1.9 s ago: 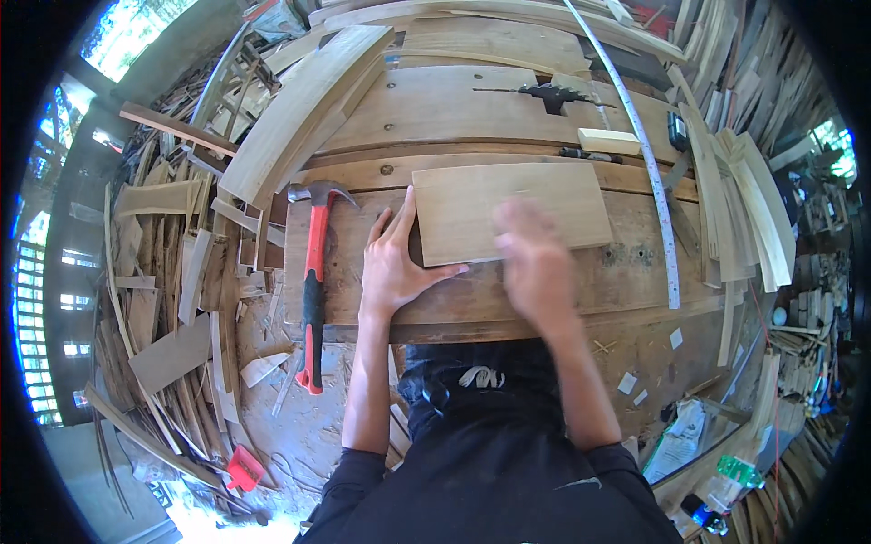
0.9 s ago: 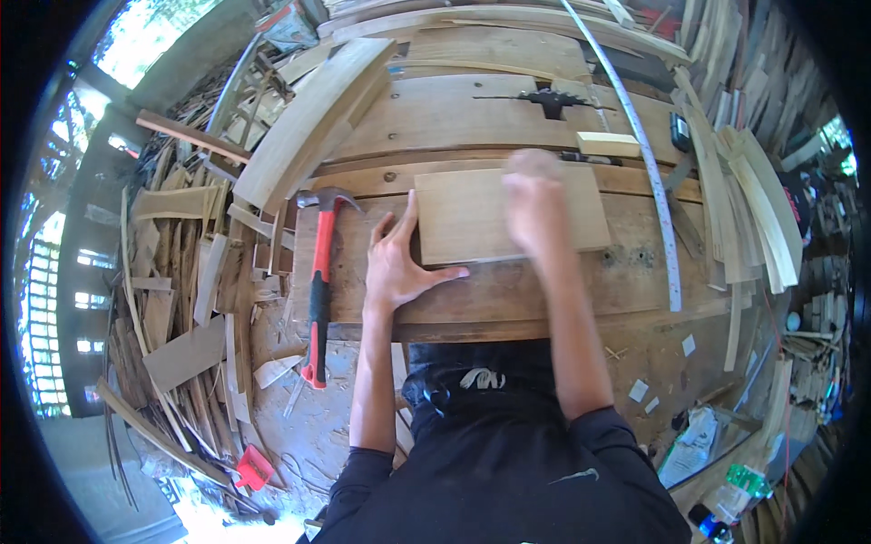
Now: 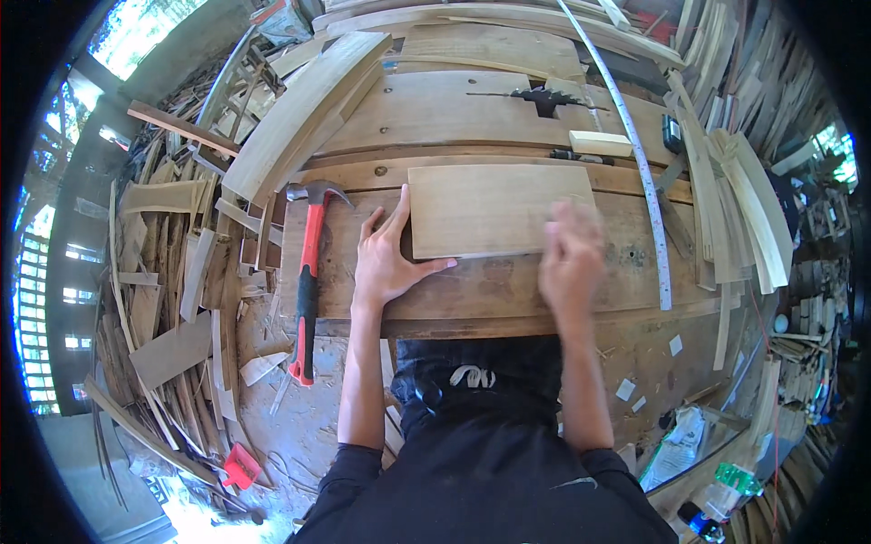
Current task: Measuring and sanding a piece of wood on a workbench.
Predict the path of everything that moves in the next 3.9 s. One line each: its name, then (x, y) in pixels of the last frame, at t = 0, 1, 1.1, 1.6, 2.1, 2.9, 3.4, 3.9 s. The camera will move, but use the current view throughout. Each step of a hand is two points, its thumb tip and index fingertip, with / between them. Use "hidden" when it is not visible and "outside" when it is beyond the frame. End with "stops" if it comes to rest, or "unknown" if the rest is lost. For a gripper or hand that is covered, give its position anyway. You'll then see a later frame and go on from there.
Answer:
round sanding disc: (574, 222) (587, 214) (582, 208) (582, 184) (527, 183) (533, 218) (555, 214) (565, 193)
right hand: (540, 231)/(544, 209) (551, 228)/(550, 207) (545, 220)/(545, 201) (552, 191)/(555, 172) (509, 193)/(506, 179) (524, 242)/(516, 219) (547, 226)/(537, 213) (533, 211)/(523, 199)

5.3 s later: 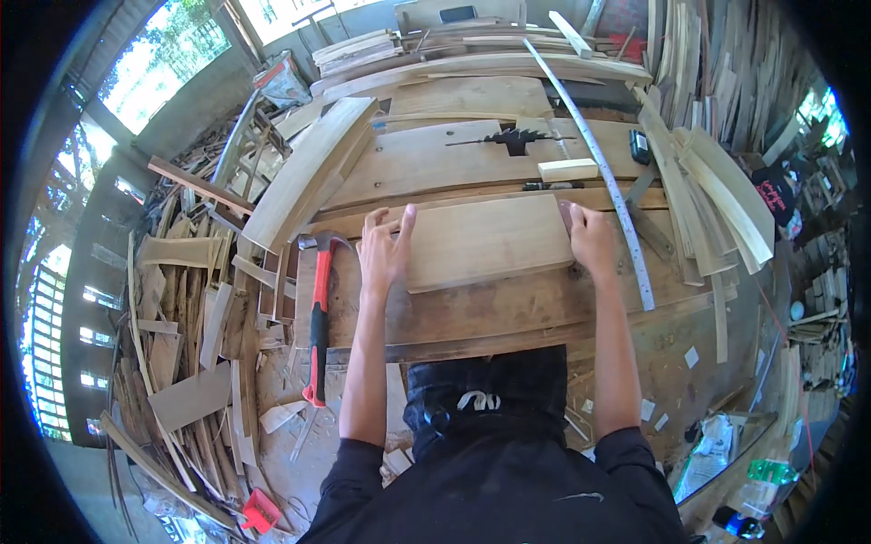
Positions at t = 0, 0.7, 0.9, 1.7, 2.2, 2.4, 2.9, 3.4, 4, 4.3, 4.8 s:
rectangular wooden block: (487, 242) (471, 245) (470, 248) (463, 252) (465, 250) (460, 247) stops
round sanding disc: (568, 215) (572, 271) (571, 270) (489, 248) (505, 236) (491, 215) (486, 221) (491, 235) (504, 220) (375, 231) (373, 264)
left hand: (409, 210)/(401, 221) (406, 296)/(377, 271) (408, 304)/(378, 282) (526, 271)/(518, 234) (525, 253)/(518, 222) (518, 236)/(509, 204) (509, 246)/(502, 211) (516, 262)/(513, 226) (524, 243)/(523, 210) (409, 230)/(397, 207) (428, 270)/(398, 238)
right hand: (572, 202)/(571, 210) (584, 271)/(572, 272) (586, 272)/(575, 269) (551, 237)/(548, 217) (538, 274)/(553, 217) (513, 279)/(553, 212) (509, 279)/(545, 221) stops

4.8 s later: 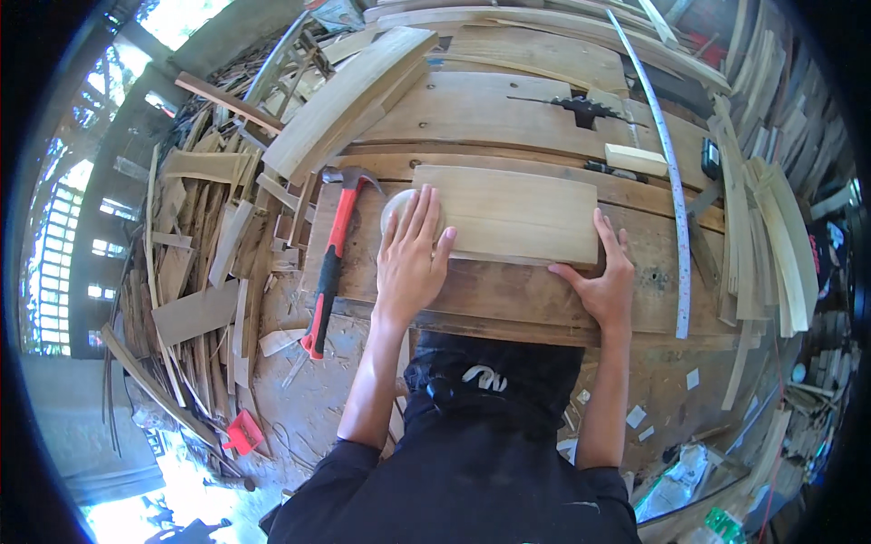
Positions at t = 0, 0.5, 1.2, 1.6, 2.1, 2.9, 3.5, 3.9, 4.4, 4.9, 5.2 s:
rectangular wooden block: (504, 215) (501, 214) (499, 214) (496, 215) (500, 215) (505, 215) (534, 221) (534, 222) (532, 223) (540, 223) (533, 224)
round sanding disc: (406, 214) (477, 174) (546, 237) (557, 224) (544, 207) (548, 201) (525, 230) (498, 239) (479, 247) (481, 193) (601, 196)
left hand: (466, 233)/(440, 189) (538, 207)/(525, 167) (577, 283)/(566, 226) (587, 266)/(572, 213) (571, 243)/(554, 194) (529, 219)/(506, 163) (484, 274)/(442, 190) (482, 271)/(442, 191) (476, 271)/(436, 196) (481, 273)/(444, 197) (488, 271)/(446, 194)
right hand: (552, 267)/(598, 209) (553, 265)/(598, 210) (557, 269)/(598, 214) (561, 263)/(599, 213) (554, 264)/(596, 215) (567, 263)/(616, 216) (501, 250)/(514, 206) (480, 268)/(486, 235) (461, 273)/(461, 240) (464, 207)/(466, 188) (565, 201)/(567, 184)

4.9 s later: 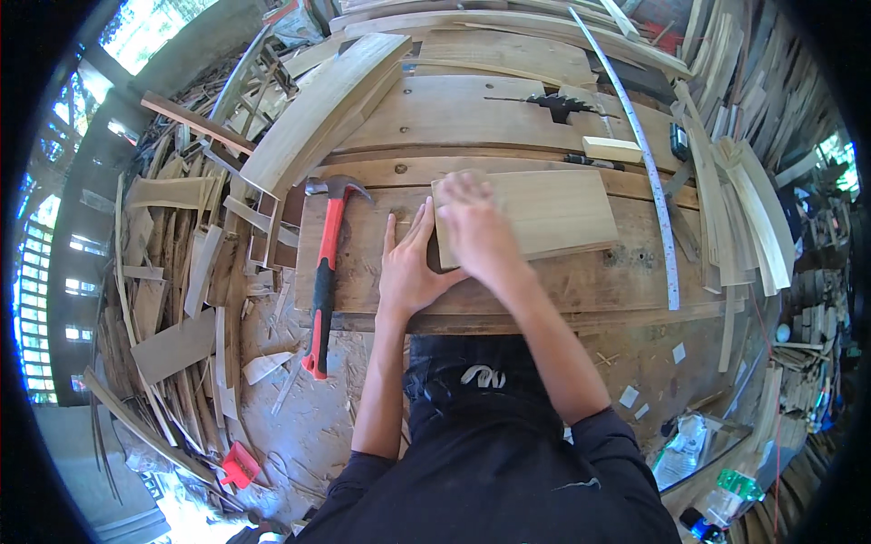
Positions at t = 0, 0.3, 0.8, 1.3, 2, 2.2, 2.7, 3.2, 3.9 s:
round sanding disc: (465, 193) (581, 185) (534, 184) (543, 219) (604, 227) (481, 240) (459, 184) (510, 189) (503, 238)
right hand: (451, 208)/(450, 189) (548, 193)/(547, 177) (525, 200)/(515, 192) (534, 236)/(529, 215) (568, 233)/(573, 209) (467, 272)/(456, 244) (457, 197)/(454, 181) (493, 214)/(491, 204) (510, 261)/(500, 233)

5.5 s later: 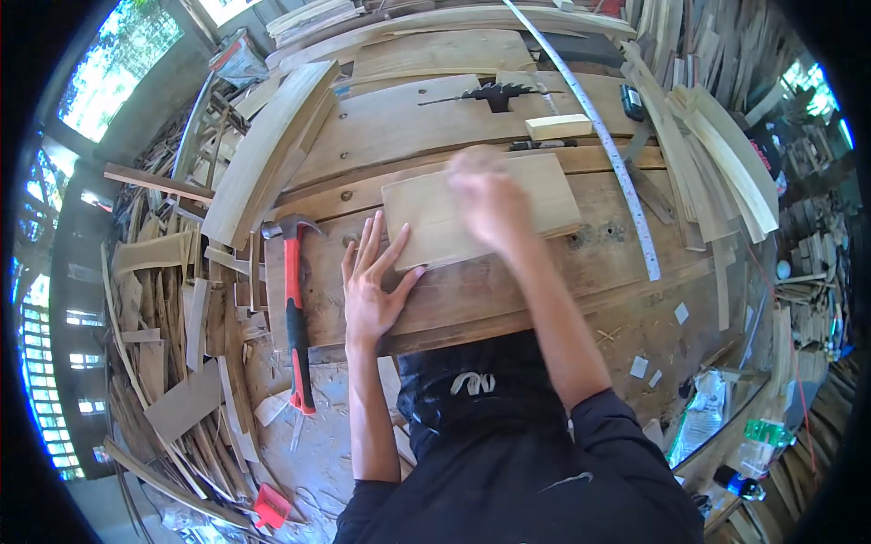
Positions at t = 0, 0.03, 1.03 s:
round sanding disc: (478, 167) (518, 160) (517, 218)
left hand: (430, 267)/(415, 219) (431, 265)/(417, 219) (400, 250)/(398, 217)
right hand: (459, 183)/(458, 173) (495, 173)/(495, 167) (503, 254)/(499, 223)

